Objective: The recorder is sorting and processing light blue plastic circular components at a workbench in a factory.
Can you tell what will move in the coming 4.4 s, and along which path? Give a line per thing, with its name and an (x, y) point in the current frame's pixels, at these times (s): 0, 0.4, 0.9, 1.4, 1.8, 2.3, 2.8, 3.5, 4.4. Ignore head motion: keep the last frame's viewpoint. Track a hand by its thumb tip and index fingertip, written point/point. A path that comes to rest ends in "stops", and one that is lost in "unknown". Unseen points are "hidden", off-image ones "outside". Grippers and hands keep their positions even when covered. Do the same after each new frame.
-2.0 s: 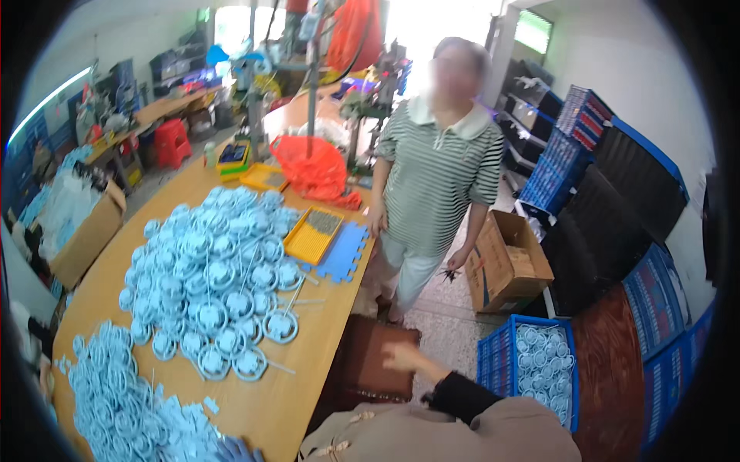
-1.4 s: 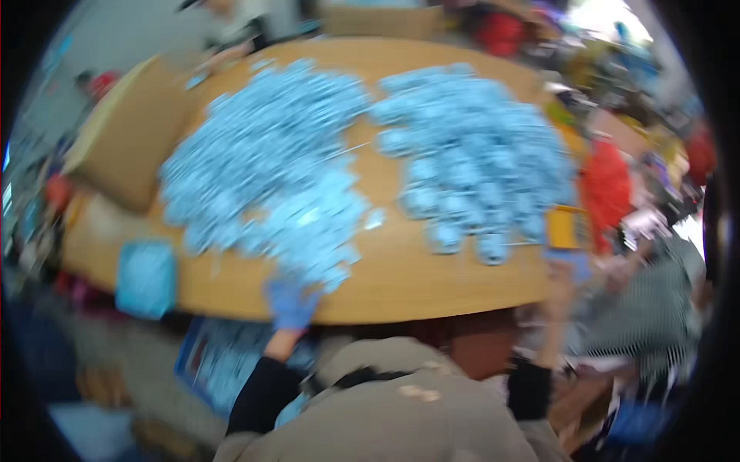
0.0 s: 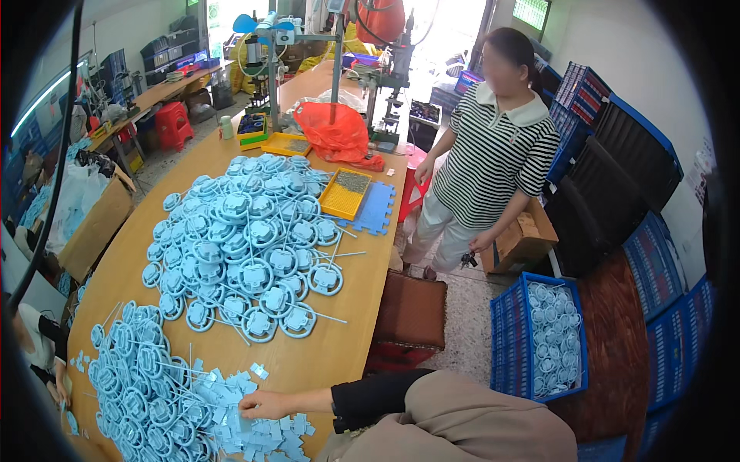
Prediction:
light blue plastic ring with stem: hidden (251, 388) (300, 319) (318, 306) (328, 308) (342, 306) (341, 305) (331, 298) (204, 242)
small light blue plastic cover: (246, 411) (266, 378) (314, 315) (332, 311) (334, 311) (345, 308) (343, 307) (331, 298) (204, 242)
left hand: (258, 451)/(229, 445) (259, 404)/(252, 391) (300, 329)/(283, 319) (325, 314)/(299, 305) (337, 318)/(309, 302) (344, 311)/(321, 299) (346, 312)/(323, 296) (338, 301)/(316, 292) (191, 247)/(177, 239)
right hand: (243, 417)/(247, 419) (265, 389)/(267, 396) (318, 313)/(320, 319) (337, 306)/(343, 317) (343, 305)/(338, 299) (355, 300)/(354, 306) (353, 299)/(352, 308) (341, 294)/(343, 296) (383, 316)/(381, 314)

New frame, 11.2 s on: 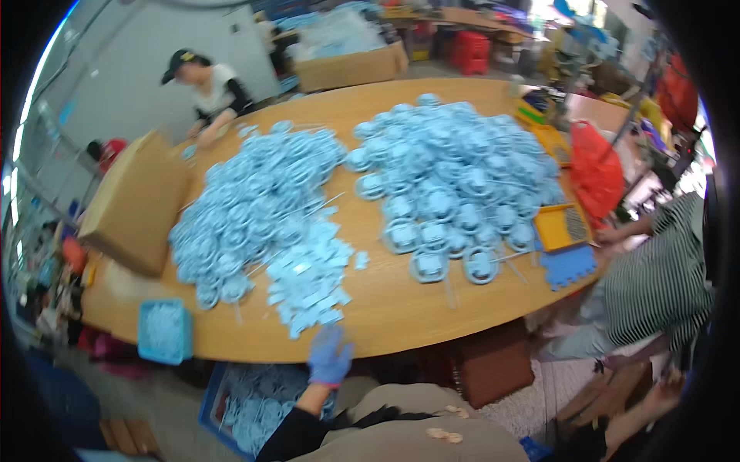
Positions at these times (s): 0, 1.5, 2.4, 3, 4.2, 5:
light blue plastic ring with stem: hidden hidden (275, 262) (311, 252) (487, 265) (460, 257)
small light blue plastic cover: hidden hidden (316, 269) (319, 262) (486, 271) (460, 259)
left hand: (347, 347)/(335, 331) (234, 279)/(228, 264) (266, 265)/(275, 261) (301, 254)/(309, 246) (491, 284)/(493, 247) (460, 274)/(455, 239)

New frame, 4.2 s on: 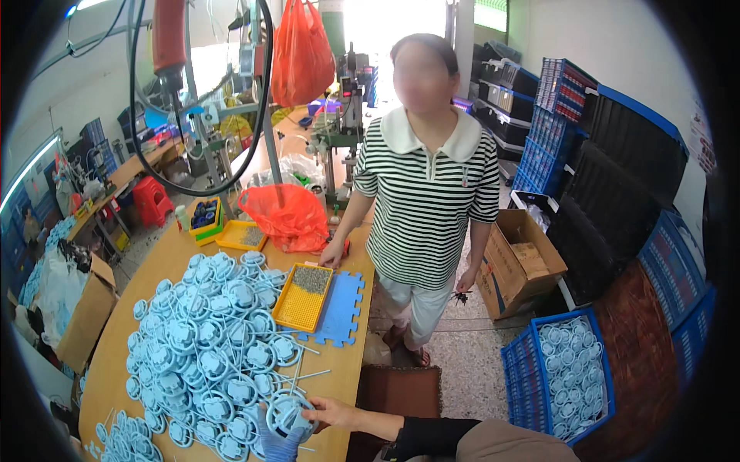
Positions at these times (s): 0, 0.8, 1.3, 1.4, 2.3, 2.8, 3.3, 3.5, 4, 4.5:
light blue plastic ring with stem: (289, 412) (271, 423) (203, 343) (200, 328) hidden hidden hidden hidden hidden hidden
small light blue plastic cover: (294, 416) (272, 424) (204, 343) (201, 328) hidden hidden hidden hidden hidden hidden
left hand: (304, 427)/(275, 401) (283, 436)/(252, 416) (205, 347)/(186, 340) (199, 322)/(181, 317) (239, 441)/(230, 430) outside outside outside outside outside
right hand: (301, 414)/(298, 414) (284, 423)/(286, 418) (342, 412)/(340, 406) (365, 407)/(364, 403) (330, 428)/(333, 421) outside/(331, 460) (358, 455)/(357, 446) (383, 434)/(379, 425) (400, 336)/(409, 297) (364, 418)/(362, 380)

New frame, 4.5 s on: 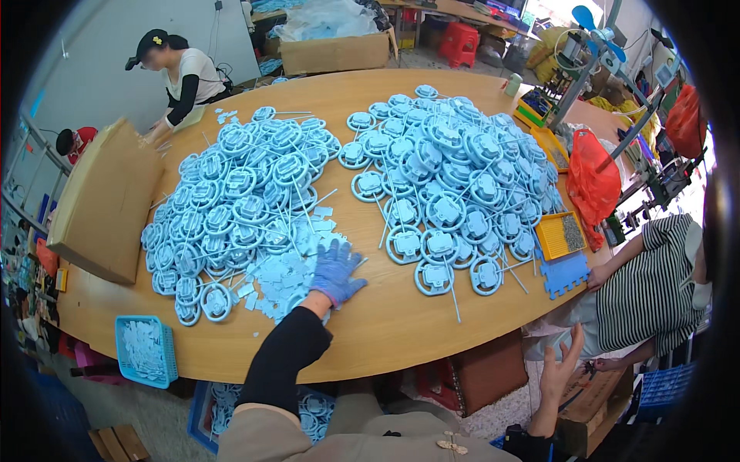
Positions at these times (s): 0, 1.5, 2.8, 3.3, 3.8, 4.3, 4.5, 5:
light blue plastic ring with stem: (332, 261) (288, 313) (294, 324) (305, 282) (351, 265) (357, 262) (367, 267) (483, 257)
small light blue plastic cover: hidden hidden (298, 315) (318, 283) (361, 273) (364, 270) (365, 272) (483, 257)
left hand: (363, 282)/(358, 255) (293, 320)/(288, 291) (291, 326)/(282, 285) (308, 290)/(306, 264) (346, 277)/(335, 249) (356, 279)/(341, 244) (367, 281)/(349, 246) (440, 283)/(437, 247)
right hand: (551, 347)/(580, 325) (368, 269)/(370, 258) (306, 327)/(308, 323) (321, 288)/(322, 285) (372, 270)/(374, 270) (375, 270)/(380, 269) (381, 272)/(379, 269) (489, 260)/(486, 263)

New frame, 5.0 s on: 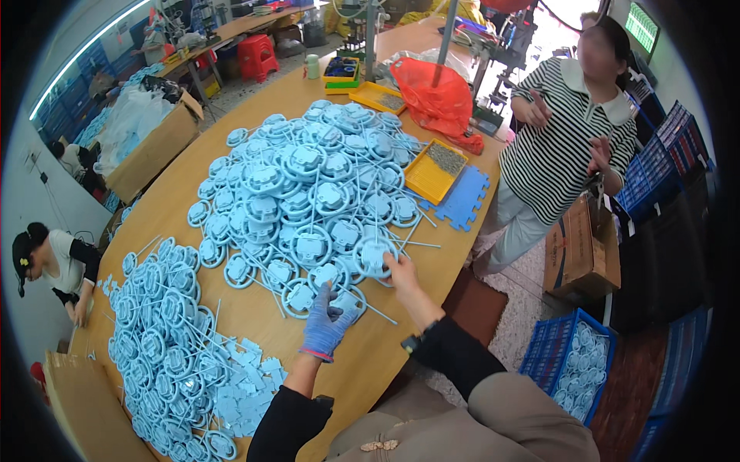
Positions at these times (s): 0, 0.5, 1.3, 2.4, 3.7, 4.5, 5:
light blue plastic ring with stem: (376, 256) (385, 239) stops
small light blue plastic cover: (376, 256) (385, 239) stops
light blue plastic ring with stem: (220, 446) (220, 446) (220, 446) (220, 446) (220, 446) (220, 446) (207, 434)
left hand: (352, 313)/(328, 284) (370, 367)/(360, 330) (401, 403)/(411, 374) (391, 391)/(396, 364) (374, 418)/(371, 383) (254, 437)/(230, 440) (224, 420)/(212, 410)
right hand: (383, 255)/(383, 257) (386, 253)/(399, 235) outside unknown

